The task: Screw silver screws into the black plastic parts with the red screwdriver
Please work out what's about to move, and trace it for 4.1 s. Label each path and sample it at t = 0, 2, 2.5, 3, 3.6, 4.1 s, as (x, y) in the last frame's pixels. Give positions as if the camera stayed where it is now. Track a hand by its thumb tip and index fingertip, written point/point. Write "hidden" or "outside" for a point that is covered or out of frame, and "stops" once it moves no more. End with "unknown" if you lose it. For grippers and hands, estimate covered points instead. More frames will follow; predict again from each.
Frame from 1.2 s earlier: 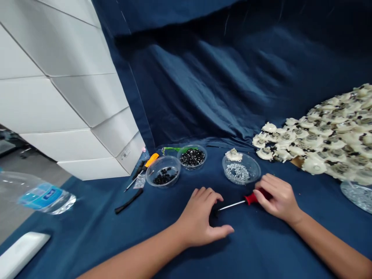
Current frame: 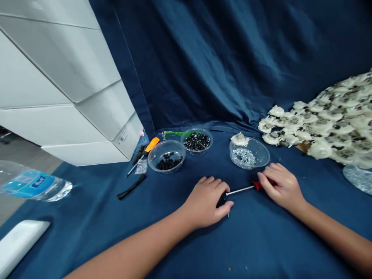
red-handled screwdriver: (255, 186) (245, 181) (246, 182) (241, 180) (250, 173) (258, 176)
right hand: (257, 174)/(267, 185) (263, 179)/(268, 191) (261, 182)/(265, 192) (262, 184)/(258, 177) (264, 178)/(261, 171) (265, 178)/(263, 173)

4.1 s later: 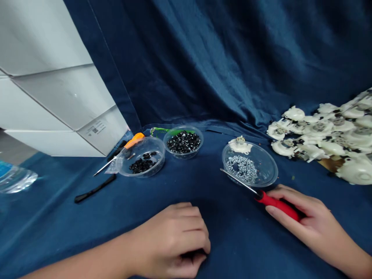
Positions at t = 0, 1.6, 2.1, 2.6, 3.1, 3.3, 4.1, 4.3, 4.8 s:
red-handled screwdriver: (260, 197) (254, 208) (248, 212) (251, 210) (256, 205) (256, 208) (250, 211) stops
small silver screw: hidden (198, 197) (200, 201) (202, 195) (208, 184) (205, 188) (202, 194) stops
small black plastic part: hidden hidden hidden hidden (193, 188) (196, 188) (196, 196) stops
left hand: (203, 252)/(212, 264) (196, 195)/(199, 196) (196, 199)/(200, 201) (197, 201)/(204, 187) (196, 192)/(200, 180) (198, 195)/(200, 186) (202, 205)/(200, 194) (202, 203)/(203, 191) (200, 198)/(203, 193)
right hand: (267, 207)/(264, 199) (265, 218)/(260, 203) (265, 220)/(256, 206) (261, 221)/(257, 207) (261, 218)/(262, 204) (262, 221)/(262, 207) (258, 223)/(256, 209) (251, 217)/(250, 200) (260, 221)/(260, 207)

